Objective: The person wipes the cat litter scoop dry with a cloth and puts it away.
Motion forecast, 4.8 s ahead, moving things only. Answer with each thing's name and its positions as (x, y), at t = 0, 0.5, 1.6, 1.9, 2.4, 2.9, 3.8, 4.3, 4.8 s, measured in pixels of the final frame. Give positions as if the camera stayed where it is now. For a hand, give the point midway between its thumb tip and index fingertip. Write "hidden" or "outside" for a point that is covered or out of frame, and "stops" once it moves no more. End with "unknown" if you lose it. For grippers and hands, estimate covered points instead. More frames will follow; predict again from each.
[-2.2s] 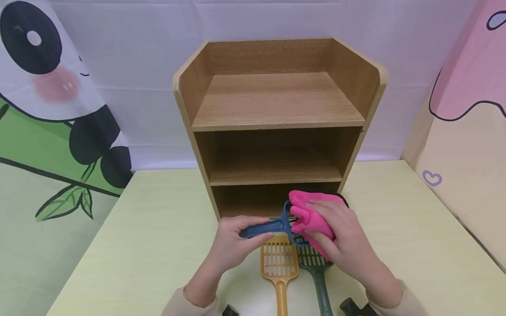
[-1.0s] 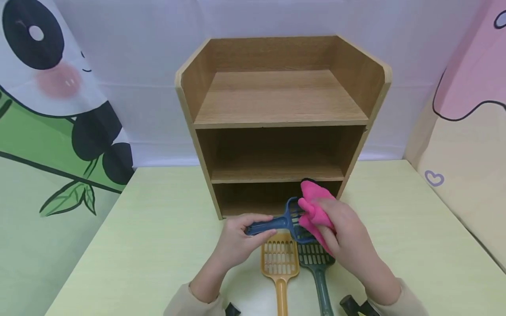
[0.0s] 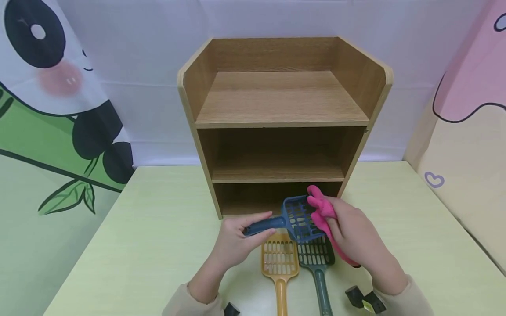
blue litter scoop: (293, 220) (298, 238) (305, 256) (302, 242) (298, 225) (298, 210) (306, 213) (295, 211) (259, 191)
pink cloth with black trim: (323, 218) (329, 219) (325, 236) (334, 229) (336, 218) (331, 218) (334, 214) (354, 198) (359, 197)
left hand: (266, 223) (264, 233) (276, 250) (272, 242) (268, 230) (272, 225) (284, 234) (265, 224) (222, 209)
right hand: (312, 208) (320, 207) (299, 233) (312, 222) (323, 195) (324, 194) (325, 198) (346, 189) (354, 187)

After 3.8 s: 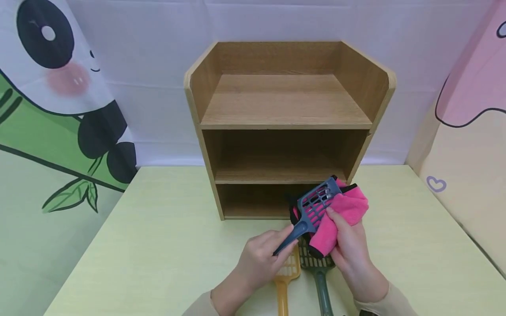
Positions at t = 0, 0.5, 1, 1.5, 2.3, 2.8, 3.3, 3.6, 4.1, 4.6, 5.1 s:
blue litter scoop: (310, 213) (299, 211) (264, 191) (243, 153) (228, 112) (231, 107) (231, 99) (233, 94) stops
pink cloth with black trim: (337, 215) (356, 199) (361, 198) (362, 198) (360, 199) (360, 193) (356, 200) (357, 200) stops
left hand: (288, 234) (270, 224) (228, 209) (201, 173) (212, 141) (218, 145) (221, 129) (226, 118) (222, 113) (218, 148) (227, 179)
right hand: (327, 199) (348, 191) (356, 188) (357, 189) (355, 190) (356, 185) (352, 191) (352, 191) (353, 191) stops

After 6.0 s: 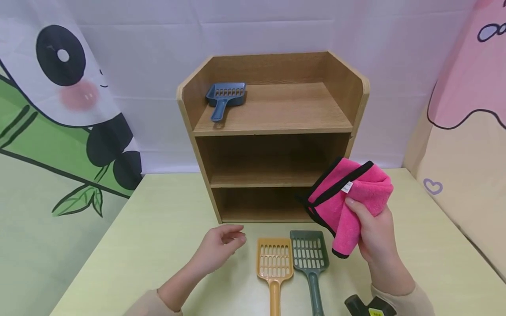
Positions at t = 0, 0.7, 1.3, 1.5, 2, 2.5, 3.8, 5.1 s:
pink cloth with black trim: (348, 199) (346, 199) (347, 200) (348, 199) (347, 200) (347, 200) (331, 221) (321, 209)
yellow litter scoop: (274, 269) (274, 269) (275, 269) (269, 266) (255, 258) (253, 251) (285, 220) (288, 205)
left hand: (238, 231) (252, 278) (268, 287) (260, 280) (234, 260) (229, 253) (253, 225) (266, 212)
right hand: (343, 190) (341, 191) (342, 191) (343, 191) (342, 191) (342, 191) (326, 196) (311, 193)

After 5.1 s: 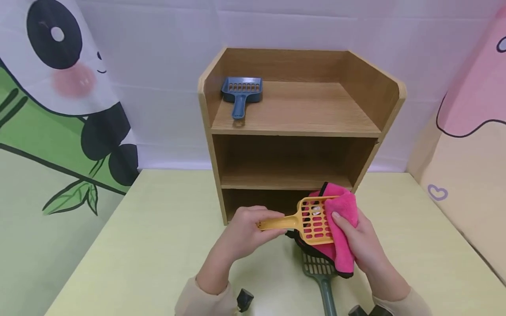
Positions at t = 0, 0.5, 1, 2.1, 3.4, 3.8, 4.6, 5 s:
pink cloth with black trim: (336, 224) (335, 220) (326, 220) (325, 235) (322, 238) (334, 236) (325, 239) (331, 238)
yellow litter scoop: (305, 221) (301, 223) (306, 234) (312, 254) (310, 259) (304, 248) (312, 259) (306, 251)
left hand: (278, 226) (272, 226) (273, 230) (278, 241) (280, 245) (273, 238) (281, 245) (275, 241)
right hand: (326, 205) (318, 205) (301, 220) (299, 235) (296, 238) (309, 232) (299, 236) (306, 233)

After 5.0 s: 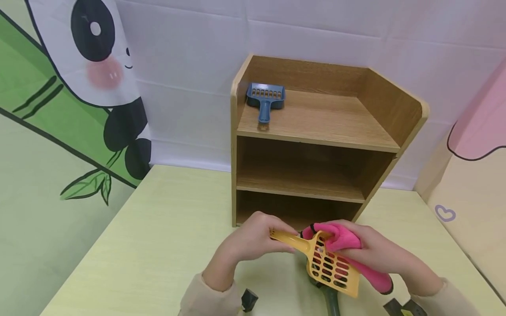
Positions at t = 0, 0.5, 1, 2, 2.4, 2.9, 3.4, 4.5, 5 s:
pink cloth with black trim: (345, 245) (354, 241) (347, 252) (338, 234) (345, 230) (343, 233) (333, 232) (349, 224) (350, 228)
yellow litter scoop: (320, 256) (313, 243) (314, 238) (331, 215) (326, 218) (321, 221) (329, 212) (313, 216) (313, 231)
left hand: (289, 244) (284, 235) (282, 234) (303, 236) (299, 235) (296, 233) (303, 228) (285, 225) (281, 234)
right hand: (319, 239) (331, 227) (344, 226) (341, 213) (351, 211) (343, 213) (328, 215) (338, 208) unknown

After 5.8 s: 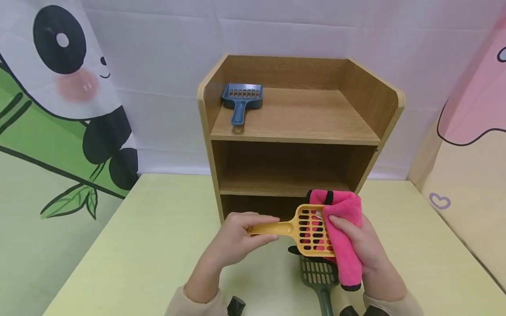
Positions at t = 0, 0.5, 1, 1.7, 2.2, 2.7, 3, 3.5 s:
pink cloth with black trim: (340, 229) (347, 225) (346, 230) (339, 231) (340, 224) (349, 220) (336, 220) (324, 217)
yellow litter scoop: (304, 230) (303, 225) (306, 216) (302, 219) (304, 219) (298, 222) (299, 227) (294, 232)
right hand: (320, 207) (334, 200) (333, 201) (322, 205) (331, 198) (344, 195) (322, 215) (294, 231)

